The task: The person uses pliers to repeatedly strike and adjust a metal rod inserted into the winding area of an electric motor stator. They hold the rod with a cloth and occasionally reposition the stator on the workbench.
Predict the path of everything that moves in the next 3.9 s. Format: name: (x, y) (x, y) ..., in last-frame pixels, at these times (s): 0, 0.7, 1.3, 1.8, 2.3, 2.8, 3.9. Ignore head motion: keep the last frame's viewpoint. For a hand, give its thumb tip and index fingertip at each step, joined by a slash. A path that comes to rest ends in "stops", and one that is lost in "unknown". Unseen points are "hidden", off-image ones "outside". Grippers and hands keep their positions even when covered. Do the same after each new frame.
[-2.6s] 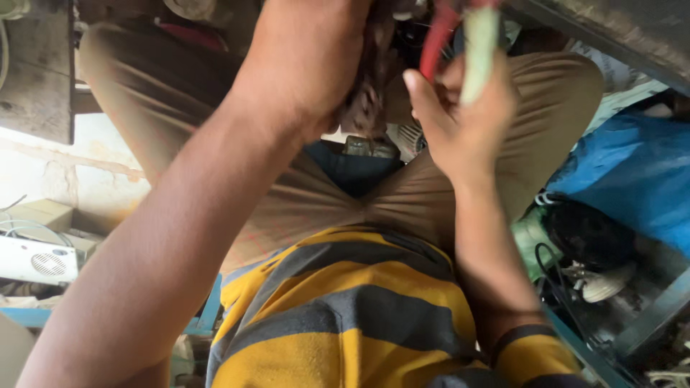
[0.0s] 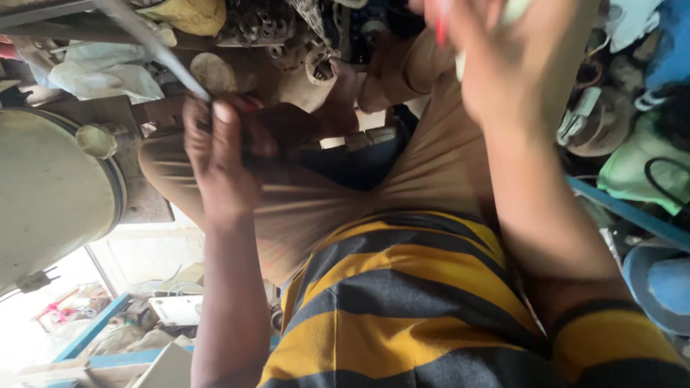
pliers with red and cream handles: (474, 13) (485, 33) outside outside outside outside outside
metal rod with brown cloth grip: (199, 92) (247, 35) (233, 43) (231, 53) (232, 34) (232, 39) (229, 45)
left hand: (218, 104)/(237, 98) (216, 18)/(267, 53) outside/(238, 28) outside/(238, 26) outside/(241, 32) (196, 1)/(240, 40) outside/(222, 25)
right hand: (439, 20)/outside (410, 131)/(537, 32) (389, 94)/outside (410, 77)/outside (358, 60)/outside (387, 56)/outside (413, 50)/outside

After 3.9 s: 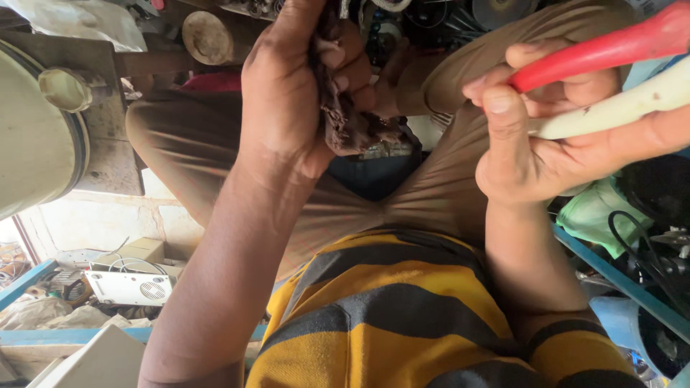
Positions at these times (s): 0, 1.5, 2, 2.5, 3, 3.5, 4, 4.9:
pliers with red and cream handles: (641, 67) (518, 35) outside outside (613, 10) outside (590, 60) (593, 19)
metal rod with brown cloth grip: (329, 54) (348, 8) (364, 6) (379, 11) (377, 9) outside outside outside
left hand: outside/(329, 32) outside/(342, 13) outside/(349, 17) (357, 9)/(361, 48) (351, 17)/(352, 57) outside outside outside
right hand: (494, 98)/(689, 81) (472, 119)/(568, 43) (446, 68)/outside (478, 79)/outside (510, 92)/outside (522, 81)/outside (535, 130)/(610, 53) (498, 68)/outside

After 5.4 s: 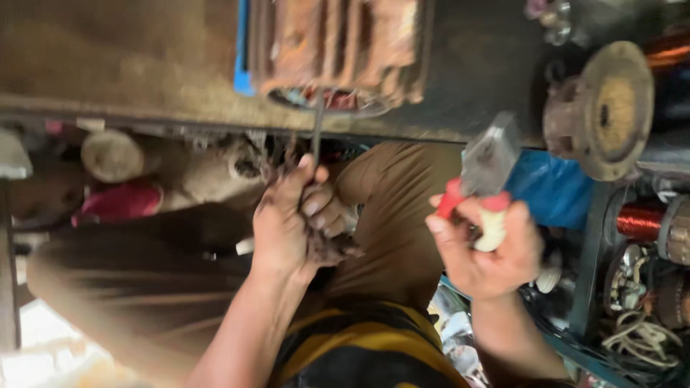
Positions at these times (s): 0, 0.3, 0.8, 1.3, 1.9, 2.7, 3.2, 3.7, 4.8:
pliers with red and cream handles: (479, 194) (383, 187) (344, 179) (400, 200) (374, 197) (347, 175) (463, 199) (520, 215) (399, 164)
metal rod with brown cloth grip: (315, 156) (306, 165) (301, 170) (303, 172) (301, 171) (306, 156) (322, 157) (320, 154) (325, 165)
left hand: (303, 161)/(319, 180) (294, 169)/(309, 188) (288, 172)/(305, 193) (289, 180)/(305, 199) (285, 174)/(302, 193) (289, 155)/(307, 173) (308, 161)/(326, 179) (306, 159)/(319, 187) (306, 171)/(323, 195)
right hand: (433, 215)/(480, 193) (393, 218)/(404, 195) (369, 218)/(382, 192) (363, 208)/(380, 175) (373, 238)/(396, 193) (376, 219)/(382, 175) (455, 268)/(495, 191) (480, 243)/(492, 221) (426, 209)/(425, 179)

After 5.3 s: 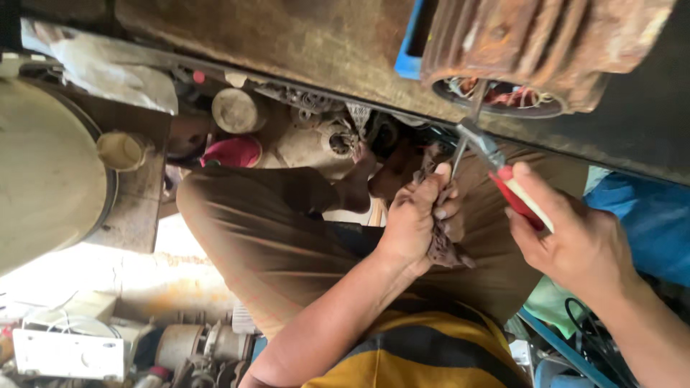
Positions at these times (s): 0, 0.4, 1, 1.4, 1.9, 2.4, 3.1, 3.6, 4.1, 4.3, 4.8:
pliers with red and cream handles: (503, 175) (588, 213) (535, 167) (549, 173) (541, 176) (554, 195) (599, 224) (563, 184) (557, 173) (549, 174) (547, 163)
metal rod with brown cloth grip: (454, 167) (471, 155) (472, 150) (473, 160) (471, 172) (477, 177) (478, 152) (486, 158) (485, 171) (488, 172) (480, 173)
left hand: (443, 169)/(447, 197) (453, 153)/(462, 185) (458, 148)/(465, 178) (458, 155)/(464, 185) (456, 170)/(464, 201) (459, 174)/(466, 206) (465, 149)/(468, 182) (473, 163)/(478, 193) (469, 169)/(478, 197) (472, 176)/(480, 204) (465, 172)/(474, 202)
right hand: (527, 219)/(531, 181) (582, 261)/(622, 213) (576, 232)/(586, 214) (555, 225)/(565, 190) (548, 224)/(551, 177) (562, 244)/(587, 181) (625, 277)/(629, 226) (605, 223)/(580, 180) (607, 227)/(568, 184) (599, 222)/(567, 174) (592, 220)/(574, 158)

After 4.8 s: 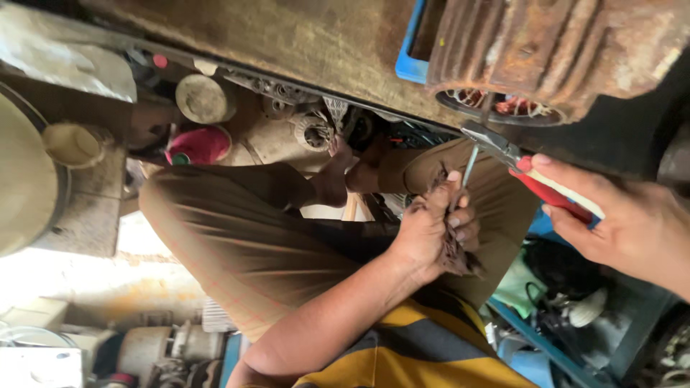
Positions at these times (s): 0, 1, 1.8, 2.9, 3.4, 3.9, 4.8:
pliers with red and cream handles: (523, 166) hidden hidden (659, 142) stops
metal rod with brown cloth grip: (466, 177) (319, 171) (358, 87) (390, 62) (295, 69) (265, 177) outside
rusty motor stator with blue base: (539, 52) (539, 52) (539, 52) (504, 53) (461, 29) (456, 32) (463, 25)
small grey cylindrical ring: hidden hidden (605, 90) (605, 90) (605, 90) (568, 112) (291, 6)
left hand: (452, 176)/(459, 205) (312, 180)/(330, 199) (348, 89)/(374, 99) (374, 64)/(395, 90) (279, 78)/(304, 92) (257, 187)/(287, 188) outside
right hand: (563, 221)/(550, 164) (524, 117)/(576, 60) (667, 63)/(683, 6) (617, 47)/(643, 7) (588, 48)/outside (530, 129)/(570, 101) outside

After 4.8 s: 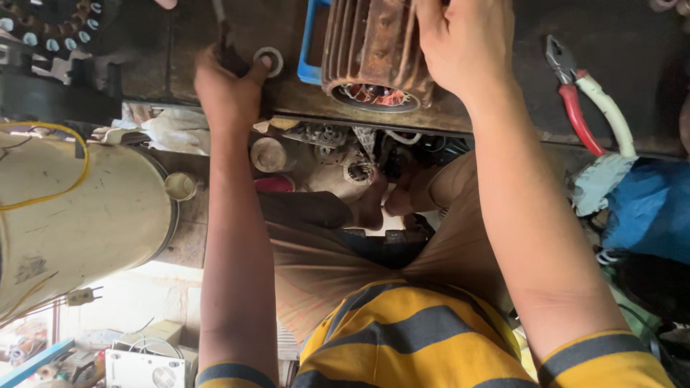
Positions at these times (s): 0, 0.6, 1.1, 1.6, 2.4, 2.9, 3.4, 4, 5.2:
pliers with red and cream handles: (578, 88) (578, 88) hidden hidden (527, 237) (607, 205) (442, 144) (601, 157) (405, 147)
metal rod with brown cloth grip: (225, 38) (259, 51) (331, 178) (384, 195) (384, 130) (383, 121) (381, 136) (381, 132) (369, 157)
small grey cylindrical ring: (267, 61) hidden hidden hidden (305, 63) stops
left hand: (272, 51)/(245, 38) (297, 62)/(291, 79) (329, 197)/(340, 196) (373, 207)/(392, 211) (377, 139)/(396, 159) (376, 131)/(389, 155) (375, 145)/(380, 169) (374, 138)/(379, 162) (359, 157)/(364, 183)
right hand: outside/(433, 7) outside/(475, 2) unknown

